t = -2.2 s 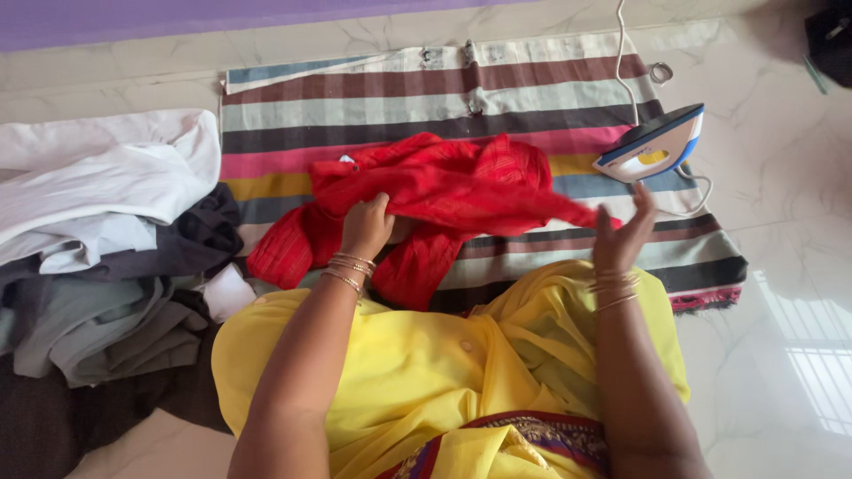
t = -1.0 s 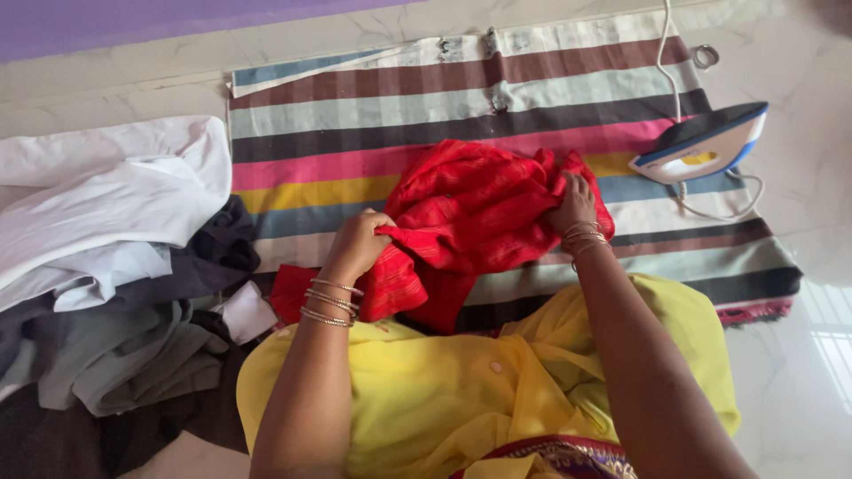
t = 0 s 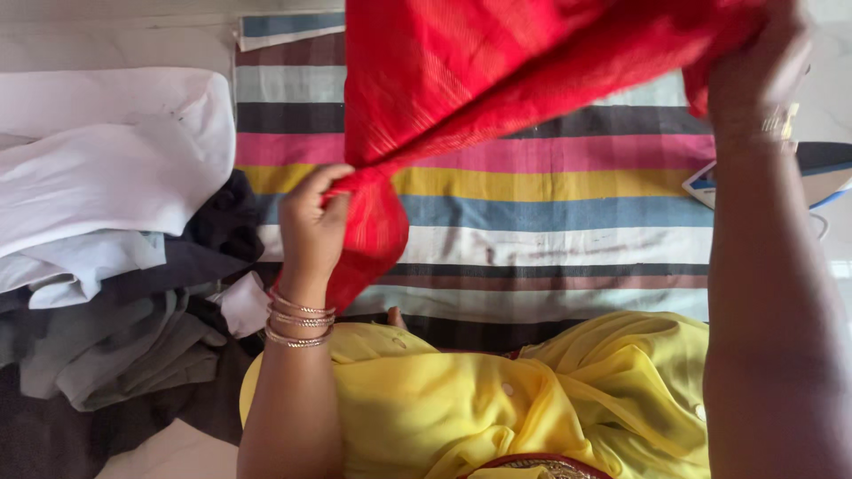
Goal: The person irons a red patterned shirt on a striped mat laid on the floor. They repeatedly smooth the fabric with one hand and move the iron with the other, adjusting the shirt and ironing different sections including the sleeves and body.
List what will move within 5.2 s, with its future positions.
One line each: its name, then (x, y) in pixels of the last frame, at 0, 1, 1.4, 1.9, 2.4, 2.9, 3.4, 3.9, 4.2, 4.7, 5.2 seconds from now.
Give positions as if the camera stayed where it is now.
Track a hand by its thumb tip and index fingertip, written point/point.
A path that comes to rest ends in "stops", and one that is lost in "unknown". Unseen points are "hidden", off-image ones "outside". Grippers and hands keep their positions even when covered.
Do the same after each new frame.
red patterned shirt: (466, 73) (427, 48) (482, 122) (471, 131) (515, 150) (503, 151) (486, 156) (489, 163) (472, 160) (479, 157) (477, 155)
left hand: (345, 189)/(348, 167) (264, 186)/(284, 169) (439, 285)/(428, 268) (407, 262)/(404, 255) (412, 277)/(417, 268) (432, 213)/(424, 197) (413, 188)/(393, 142) (377, 151)/(367, 150) (353, 131)/(346, 127) (513, 210)/(506, 172) (450, 185)/(421, 157)
right hand: (734, 45)/(740, 22) outside (705, 177)/(711, 170) (628, 171)/(630, 170) (719, 183)/(734, 172) (679, 212)/(683, 228) (655, 206)/(665, 193) (648, 168)/(652, 163) (656, 152)/(664, 134) (547, 207)/(565, 175) (637, 190)/(675, 174)

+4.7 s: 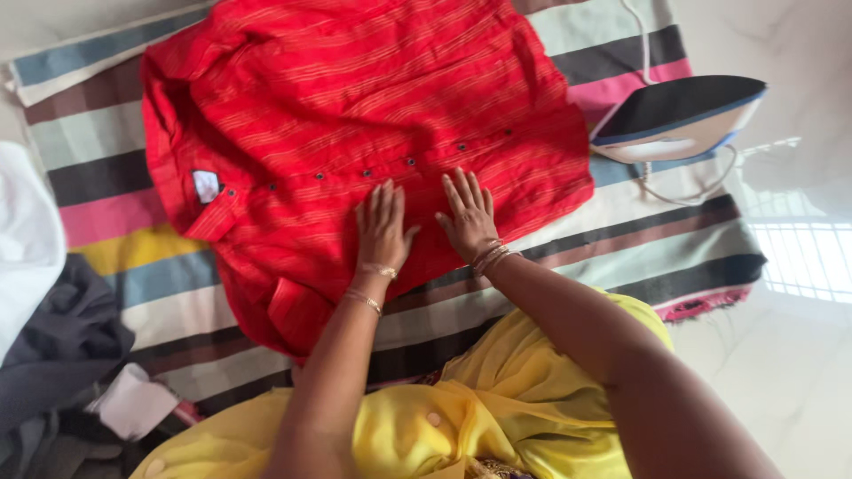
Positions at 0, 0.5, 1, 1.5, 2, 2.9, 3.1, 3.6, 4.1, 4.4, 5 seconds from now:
red patterned shirt: (366, 153) (364, 148) (362, 146) (362, 146) (362, 146) (366, 138) (362, 147) (384, 145) (373, 144) (375, 143) (375, 152)
blue and white iron: (679, 120) (679, 120) (679, 120) (670, 103) (549, 175) (511, 193) (568, 158) (520, 199) (601, 147) (557, 189) (551, 190)
left hand: (410, 223)/(389, 185) (335, 207)/(290, 183) (399, 256)/(363, 229) (407, 259)/(378, 229) (414, 263)/(381, 231) (380, 314)/(342, 281) (378, 306)/(353, 292) (382, 308)/(352, 283) (381, 308)/(354, 286) (378, 308)/(351, 281) (377, 300)/(354, 287)
right hand: (447, 207)/(457, 168) (537, 161)/(572, 136) (645, 168)/(676, 154) (662, 128)/(689, 108) (573, 151)/(563, 141) (541, 177)/(522, 149) (606, 152)/(604, 125) (558, 191)/(546, 163) (639, 145)/(643, 126) (585, 187)/(595, 142) (581, 187)/(583, 143)

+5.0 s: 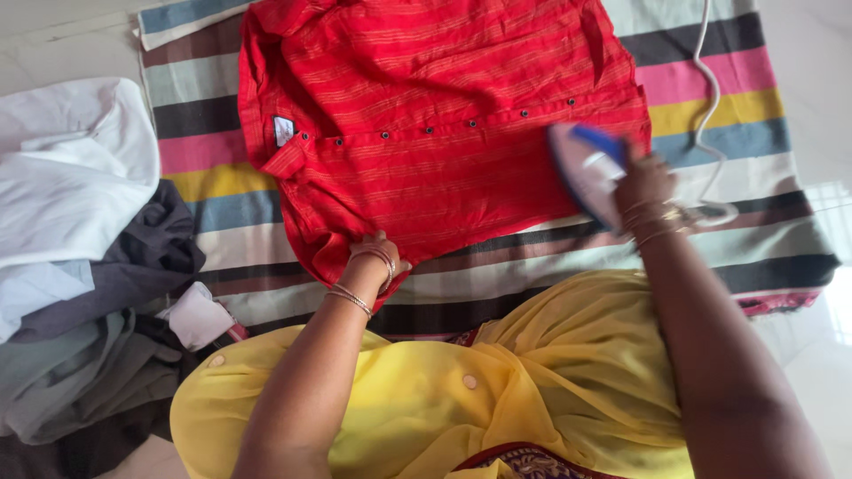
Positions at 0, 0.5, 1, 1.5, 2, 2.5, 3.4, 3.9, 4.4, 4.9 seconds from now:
red patterned shirt: (426, 126) (419, 121) (419, 121) (419, 121) (419, 121) (419, 121) (419, 121) (419, 121) (419, 121) (455, 112)
blue and white iron: (594, 170) (579, 164) (487, 215) (499, 196) (466, 173) (399, 167) (527, 188) (635, 144) (589, 147) (531, 188)
left hand: (410, 265)/(389, 252) (396, 264)/(376, 229) (398, 267)/(356, 201) (400, 265)/(347, 202) (399, 260)/(341, 203) (399, 258)/(335, 217) (401, 261)/(331, 214) (398, 263)/(334, 208) (398, 259)/(332, 209) (342, 287)/(323, 268)
right hand: (621, 179)/(629, 135) (601, 175)/(610, 127) (519, 217)/(502, 182) (529, 200)/(515, 162) (493, 183)/(481, 144) (432, 168)/(411, 132) (569, 194)/(560, 153) (659, 158)/(674, 119) (634, 146)/(636, 133) (563, 188)/(546, 154)

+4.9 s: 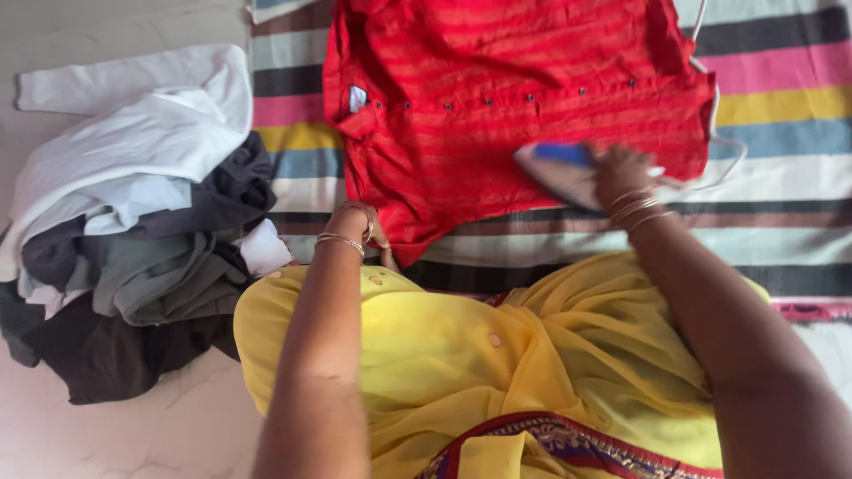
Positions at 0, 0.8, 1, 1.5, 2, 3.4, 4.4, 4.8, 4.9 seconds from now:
red patterned shirt: (506, 100) (475, 93) (474, 98) (478, 98) (483, 100) (464, 114) stops
blue and white iron: (570, 173) (457, 205) (463, 175) (466, 173) (423, 205) (554, 158) (567, 174) (677, 139) (644, 147)
left hand: (384, 242)/(371, 227) (359, 243)/(370, 221) (362, 235)/(363, 221) (367, 252)/(370, 208) (399, 272)/(387, 253) (401, 279)/(384, 262) (477, 182)/(458, 168) (456, 170)/(424, 146) (432, 163)/(396, 145)
right hand: (602, 176)/(588, 141) (490, 201)/(468, 175) (493, 178)/(473, 144) (491, 178)/(483, 138) (448, 207)/(428, 178) (570, 171)/(573, 134) (594, 181)/(595, 146) (684, 155)/(708, 118) (657, 160)/(674, 121)

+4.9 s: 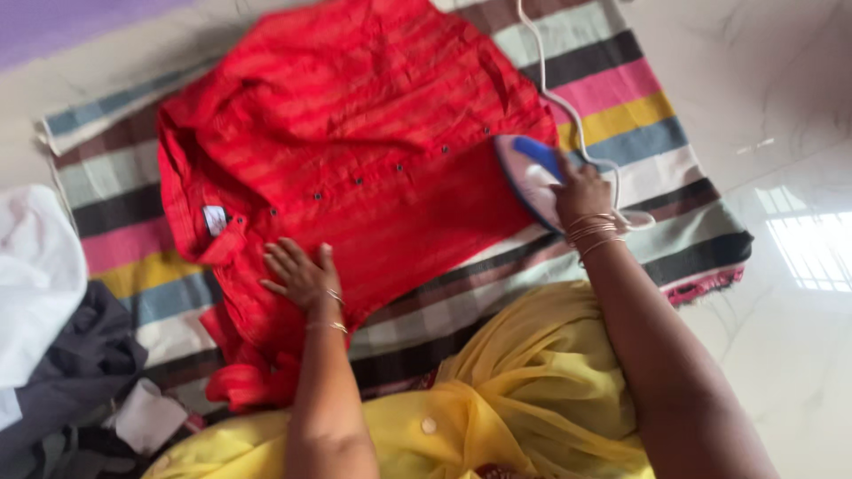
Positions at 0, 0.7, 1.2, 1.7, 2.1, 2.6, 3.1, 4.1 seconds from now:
blue and white iron: (535, 178) (527, 174) (461, 206) (520, 157) (538, 146) (546, 153) (471, 171) (433, 192)
right hand: (550, 188)/(555, 150) (544, 186)/(547, 146) (491, 209)/(479, 176) (534, 169)/(552, 122) (548, 156)/(572, 108) (556, 162)/(575, 115) (486, 182)/(487, 134) (452, 207)/(442, 163)

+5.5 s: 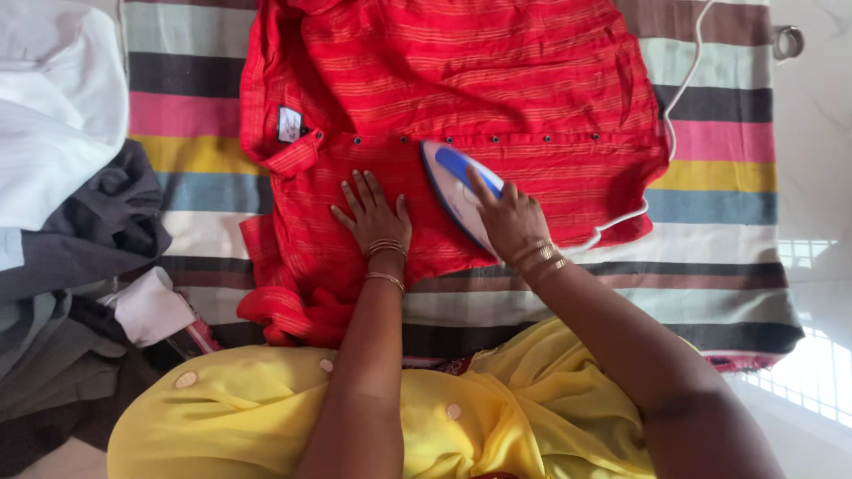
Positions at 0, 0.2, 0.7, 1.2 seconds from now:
blue and white iron: (462, 190) (447, 197) (440, 188) (576, 210)
right hand: (479, 208)/(473, 167) (468, 208)/(460, 165) (460, 207)/(446, 164) (609, 223)/(604, 200)

